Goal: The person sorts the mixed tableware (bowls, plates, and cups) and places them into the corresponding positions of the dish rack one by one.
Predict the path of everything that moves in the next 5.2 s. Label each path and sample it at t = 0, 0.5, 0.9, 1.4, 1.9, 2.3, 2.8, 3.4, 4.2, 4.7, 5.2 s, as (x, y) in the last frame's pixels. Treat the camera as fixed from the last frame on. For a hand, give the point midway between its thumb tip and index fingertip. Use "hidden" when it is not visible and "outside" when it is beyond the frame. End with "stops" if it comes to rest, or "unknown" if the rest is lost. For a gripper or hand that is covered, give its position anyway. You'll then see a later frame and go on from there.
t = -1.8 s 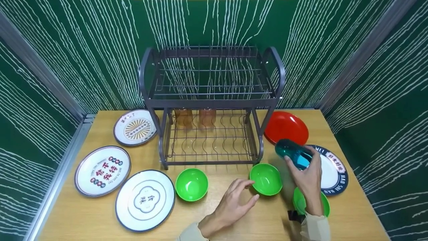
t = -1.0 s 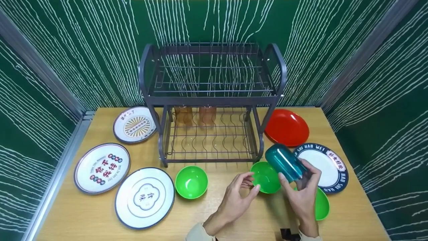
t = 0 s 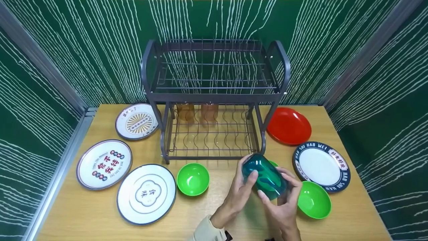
teal translucent cup: (264, 176) (260, 179) (258, 179) (259, 175) (257, 171) (248, 157) (241, 140) (239, 131) (240, 119) (246, 114) (248, 109)
left hand: (262, 161) (266, 163) (269, 167) (273, 171) (272, 169) (263, 154) (256, 138) (251, 129) (251, 117) (257, 107) (259, 101)
right hand: (281, 180) (274, 181) (269, 181) (266, 179) (263, 174) (264, 168) (271, 155) (272, 138) (268, 129) (269, 125) (270, 121)

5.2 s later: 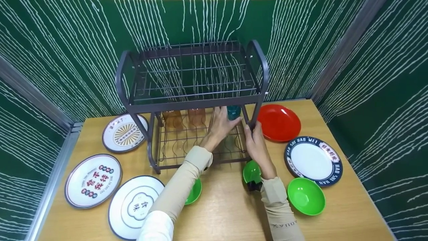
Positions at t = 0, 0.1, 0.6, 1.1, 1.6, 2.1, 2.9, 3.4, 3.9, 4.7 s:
left hand: (243, 103) (243, 102) (241, 100) (238, 102) (237, 102) (238, 101) (241, 100) (239, 97) (239, 102) (241, 117)
right hand: (256, 122) (256, 122) (256, 125) (255, 125) (255, 125) (255, 125) (255, 125) (255, 126) (255, 125) (262, 133)

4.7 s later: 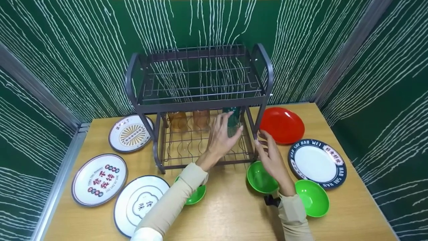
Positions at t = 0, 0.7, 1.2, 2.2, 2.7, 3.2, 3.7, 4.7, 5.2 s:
green plastic bowl: (263, 177) (263, 177) (263, 177) (261, 178) (263, 179) (260, 181) (251, 182) (235, 177) (225, 173)
left hand: (246, 118) (250, 137) (252, 149) (249, 166) (248, 170) (248, 171) (250, 170) (245, 168) (235, 166)
right hand: (267, 134) (282, 150) (285, 160) (282, 172) (283, 174) (279, 174) (268, 174) (253, 165) (250, 169)

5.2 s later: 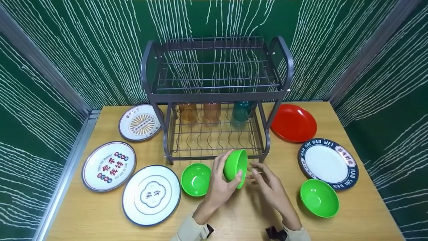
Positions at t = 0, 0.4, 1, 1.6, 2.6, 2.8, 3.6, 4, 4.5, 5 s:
green plastic bowl: (236, 167) (228, 162) (206, 147) (190, 137) (188, 134) (188, 134) stops
left hand: (246, 161) (238, 156) (218, 142) (201, 132) (200, 131) (199, 131) (197, 129) (194, 126) (191, 125) (189, 125)
right hand: (260, 165) (259, 172) (264, 176) (277, 177) (311, 183) (319, 184) (335, 191) (342, 193) stops

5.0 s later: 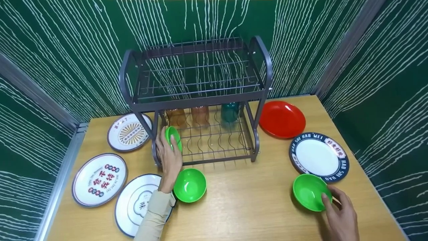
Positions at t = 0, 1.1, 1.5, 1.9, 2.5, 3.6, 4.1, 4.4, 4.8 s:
green plastic bowl: (312, 193) (312, 192) (313, 192) (312, 192) (309, 193) (282, 185) (271, 183) (265, 183) (257, 183)
left hand: (177, 131) (186, 139) (186, 143) (188, 147) (196, 156) (221, 165) (234, 167) (243, 170) (250, 171)
right hand: (336, 187) (339, 187) (338, 188) (335, 191) (332, 191) (300, 179) (289, 175) (283, 174) (276, 173)

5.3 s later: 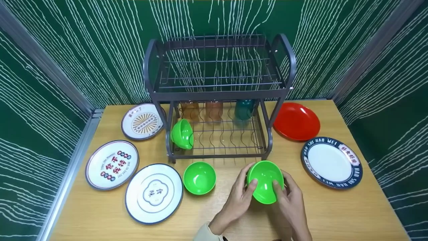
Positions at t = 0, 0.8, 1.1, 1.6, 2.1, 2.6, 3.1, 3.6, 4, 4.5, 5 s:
green plastic bowl: (265, 182) (259, 182) (254, 181) (244, 172) (233, 163) (221, 151) (212, 140) (206, 132) (205, 130) stops
left hand: (263, 170) (262, 172) (260, 171) (253, 165) (245, 158) (234, 146) (225, 135) (218, 127) (216, 126) (215, 126) (213, 124)
right hand: (282, 174) (273, 173) (271, 174) (269, 176) (266, 178) (261, 179) (255, 181) (246, 182) (240, 182) (234, 183) (228, 184)

